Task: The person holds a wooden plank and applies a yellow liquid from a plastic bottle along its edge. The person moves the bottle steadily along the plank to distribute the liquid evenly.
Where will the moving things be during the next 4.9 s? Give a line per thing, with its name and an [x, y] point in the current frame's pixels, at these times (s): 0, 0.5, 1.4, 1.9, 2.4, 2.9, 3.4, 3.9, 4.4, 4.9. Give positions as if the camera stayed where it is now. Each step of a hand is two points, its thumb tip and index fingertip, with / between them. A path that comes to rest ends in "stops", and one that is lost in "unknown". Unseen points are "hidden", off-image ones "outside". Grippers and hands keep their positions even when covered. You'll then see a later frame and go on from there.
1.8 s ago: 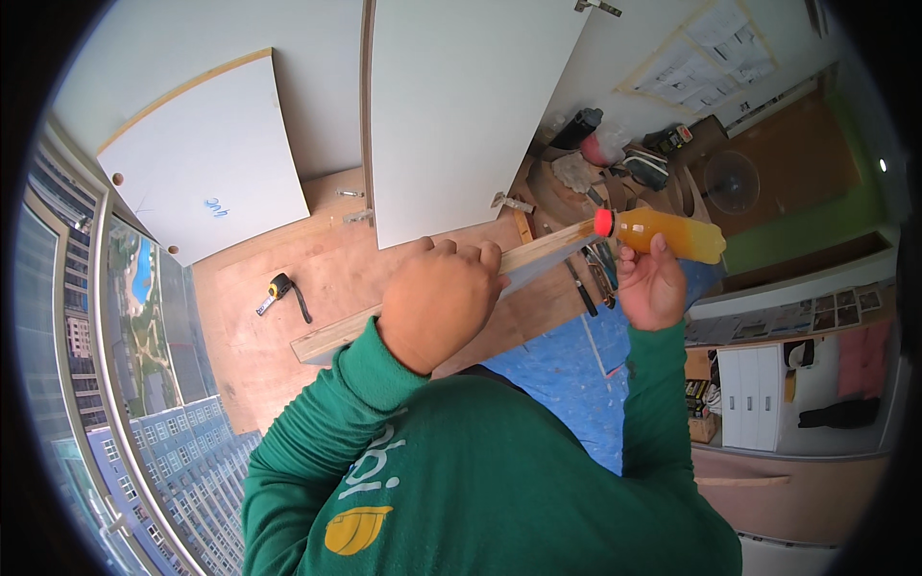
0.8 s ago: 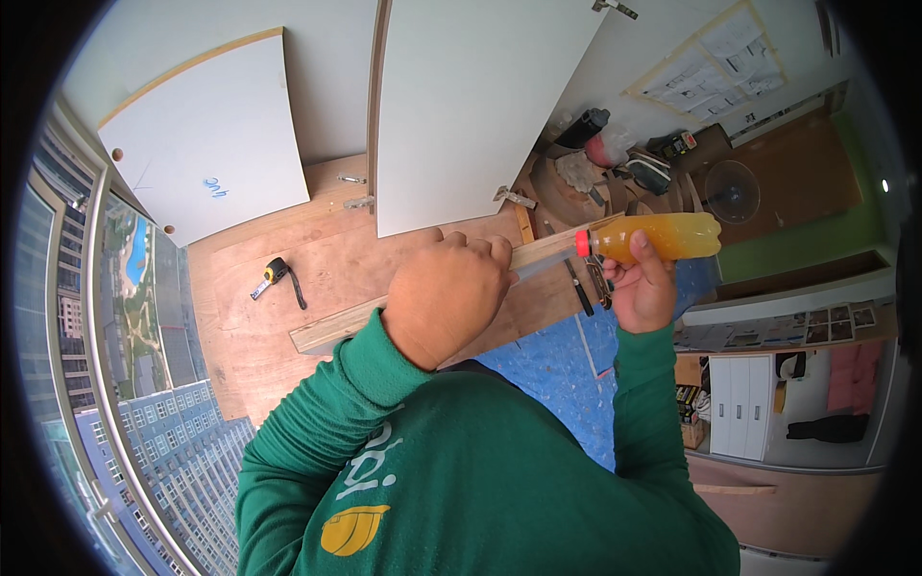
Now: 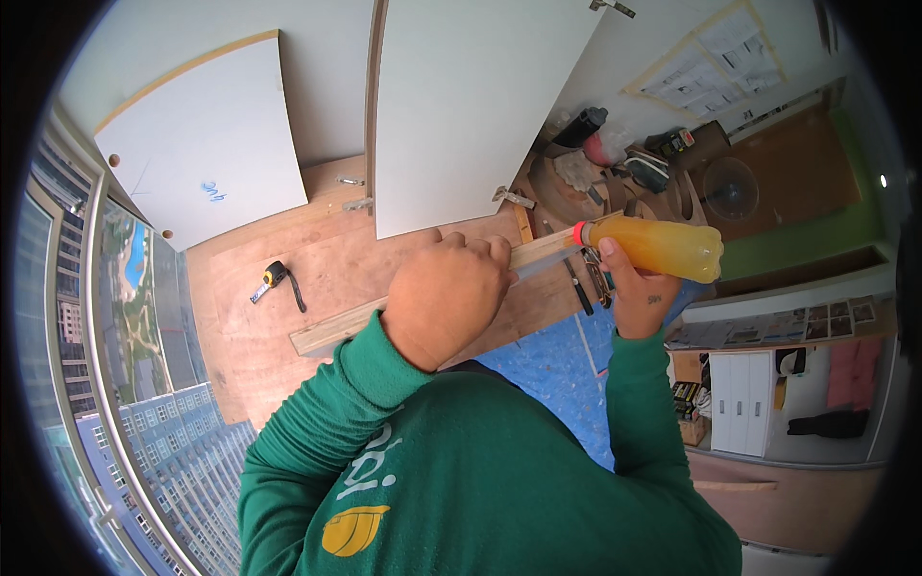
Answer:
red-capped plastic bottle of yellow liquid: [651, 245] [640, 249] [654, 233] [637, 244] [656, 232] [662, 229] [653, 241] [664, 227] [644, 228] [651, 226]
right hand: [601, 244]/[617, 230] [588, 242]/[602, 229] [599, 233]/[610, 225] [590, 240]/[600, 229] [609, 231]/[617, 224] [647, 222]/[634, 220] [612, 234]/[617, 226] [616, 226]/[623, 221] [598, 225]/[603, 222] [598, 228]/[606, 222]

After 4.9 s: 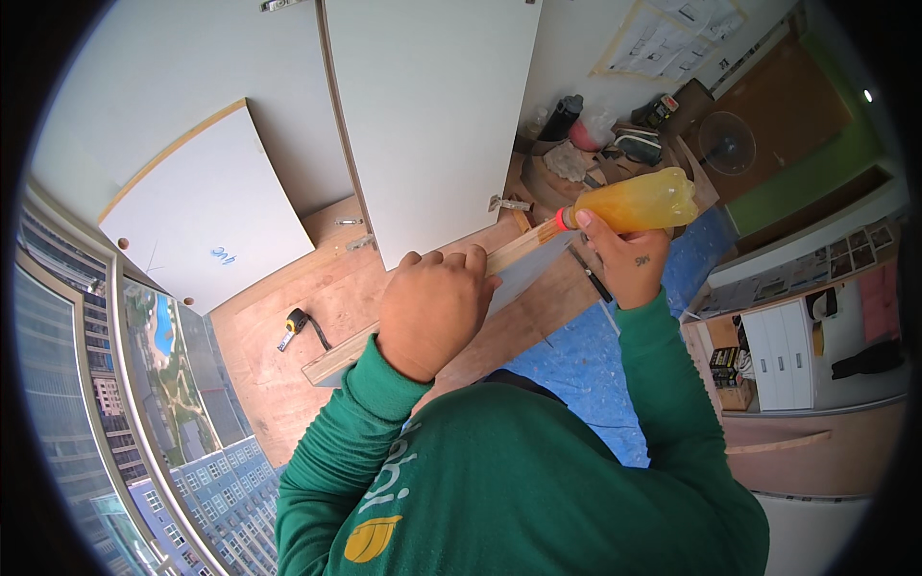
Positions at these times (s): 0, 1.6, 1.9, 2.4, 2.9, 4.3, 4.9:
red-capped plastic bottle of yellow liquid: [630, 204] [639, 196] [643, 195] [634, 208] [680, 200] [634, 188] [643, 204]
laminated wooden panel with bare plywood edge: [503, 266] [501, 270] [503, 268] [503, 269] [502, 273] [472, 286] [460, 292]
left hand: [492, 283]/[467, 266] [487, 281]/[461, 271] [487, 280]/[461, 271] [487, 282]/[461, 272] [486, 290]/[466, 268] [426, 307]/[408, 287] [432, 312]/[417, 286]
right hand: [576, 219]/[585, 211] [583, 209]/[591, 204] [588, 208]/[596, 204] [582, 216]/[589, 211] [645, 195]/[644, 193] [595, 189]/[599, 191] [642, 197]/[624, 193]

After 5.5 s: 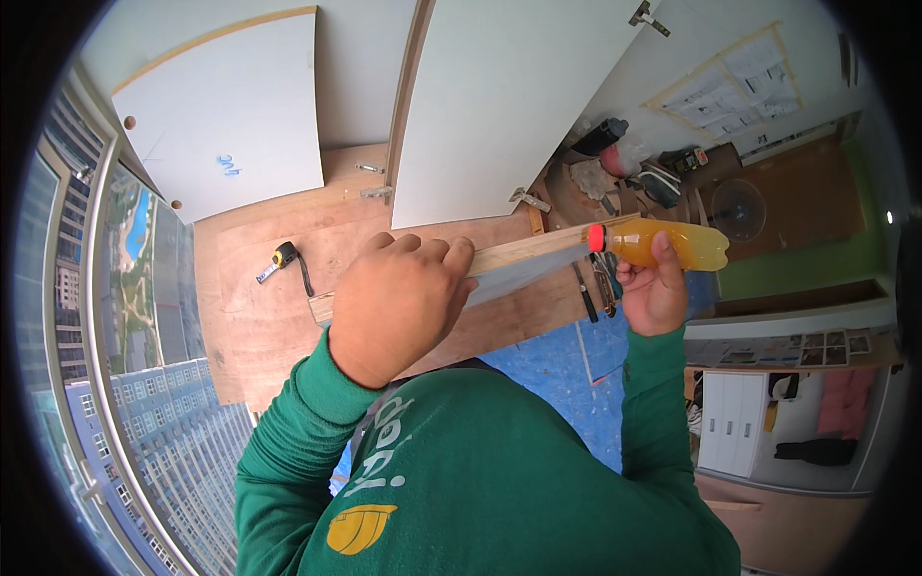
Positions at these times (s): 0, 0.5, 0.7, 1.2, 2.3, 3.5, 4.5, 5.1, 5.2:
red-capped plastic bottle of yellow liquid: [660, 242] [656, 240] [653, 240] [652, 244] [666, 238] [655, 239] [682, 226] [651, 237] [659, 231]
right hand: [667, 233]/[646, 233] [649, 230]/[640, 226] [633, 235]/[634, 226] [604, 238]/[617, 227] [621, 231]/[631, 220] [614, 232]/[623, 221] [649, 214]/[657, 208] [609, 228]/[619, 219] [615, 223]/[625, 216]

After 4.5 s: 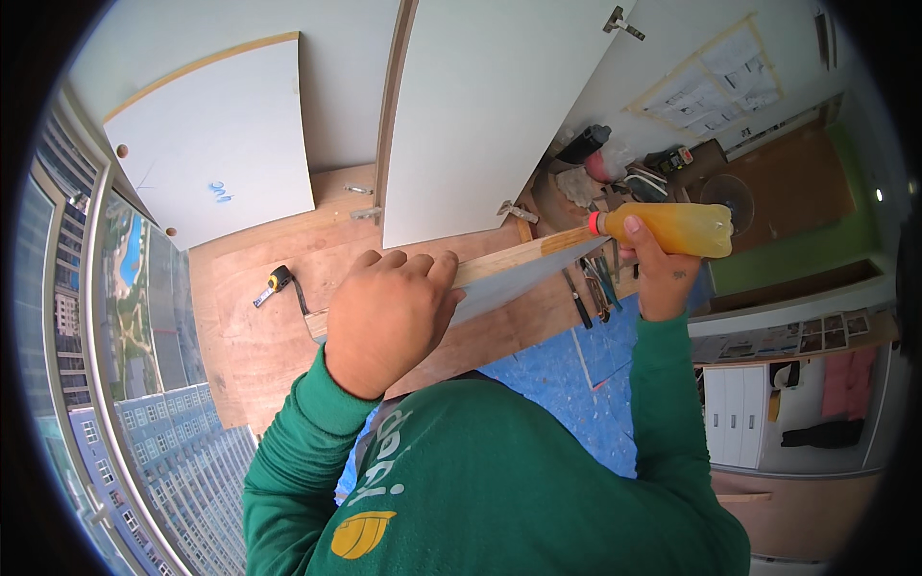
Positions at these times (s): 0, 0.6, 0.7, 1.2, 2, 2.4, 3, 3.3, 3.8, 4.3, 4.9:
red-capped plastic bottle of yellow liquid: [664, 228] [634, 241] [641, 235] [614, 237] [638, 230] [650, 223] [644, 223] [638, 233] [655, 305] [644, 338] [674, 336]
laminated wooden panel with bare plywood edge: [484, 279] [483, 282] [482, 280] [478, 279] [483, 277] [484, 278] [481, 283] [485, 286] [504, 278] [499, 291] [493, 303]
left hand: [451, 295]/[437, 271] [452, 293]/[434, 274] [452, 292]/[434, 273] [449, 288]/[440, 259] [448, 285]/[433, 263] [447, 282]/[433, 257] [442, 282]/[431, 252] [440, 279]/[430, 251] [436, 288]/[428, 259] [422, 305]/[405, 275] [354, 362]/[347, 325]
right hand: [630, 219]/[639, 212] [591, 236]/[601, 226] [597, 230]/[607, 223] [569, 233]/[577, 226] [589, 229]/[598, 224] [606, 221]/[613, 220] [589, 218]/[597, 217] [598, 232]/[607, 230] [657, 292]/[644, 286] [643, 333]/[634, 325] [677, 329]/[662, 313]

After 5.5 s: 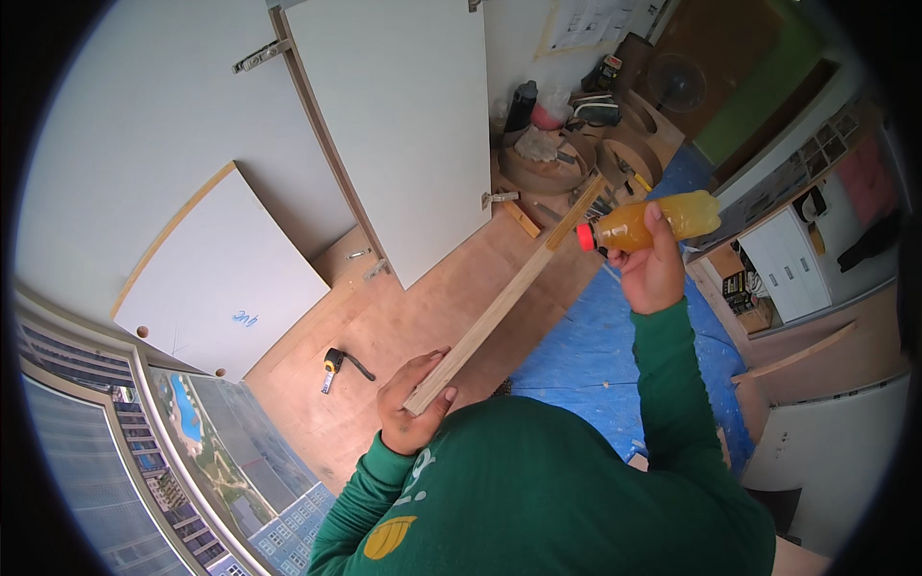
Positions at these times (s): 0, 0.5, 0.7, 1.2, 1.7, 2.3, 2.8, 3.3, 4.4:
red-capped plastic bottle of yellow liquid: [650, 223] [627, 235] [624, 238] [616, 259] [618, 248] [614, 246] [605, 243] [593, 237] [598, 240]
right hand: [658, 204]/[635, 208] [631, 214]/[610, 222] [623, 220]/[603, 228] [577, 256]/[590, 239] [569, 253]/[582, 241] [563, 255]/[581, 230] [551, 250]/[567, 231] [544, 239]/[552, 229] [554, 230]/[567, 216]

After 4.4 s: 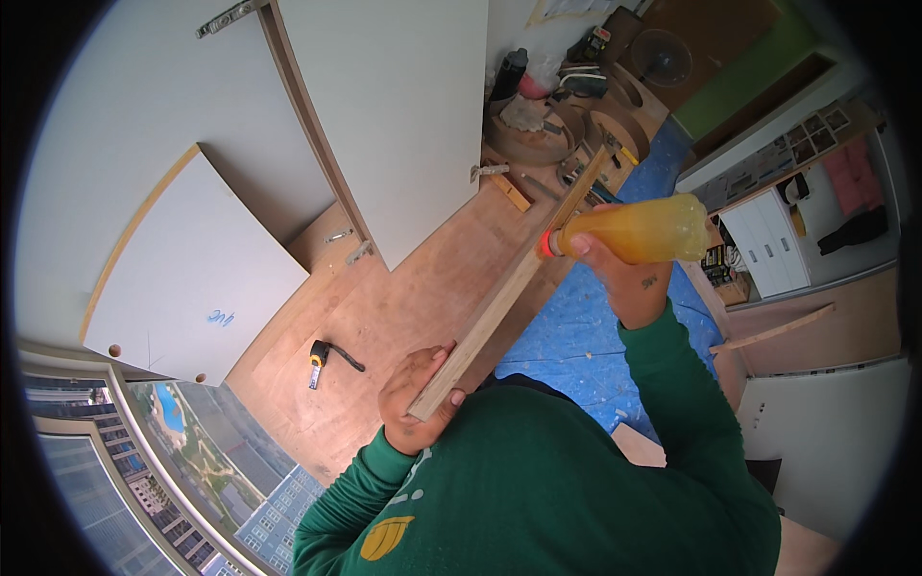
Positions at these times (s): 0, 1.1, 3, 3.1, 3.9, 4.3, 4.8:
red-capped plastic bottle of yellow liquid: [630, 233] [649, 193] [621, 246] [620, 248] [616, 263] [624, 248] [634, 241]
right hand: [585, 221]/[595, 204] [601, 195]/[608, 188] [615, 238]/[595, 236] [612, 242]/[594, 237] [561, 270]/[581, 235] [566, 264]/[582, 235] [589, 254]/[601, 216]

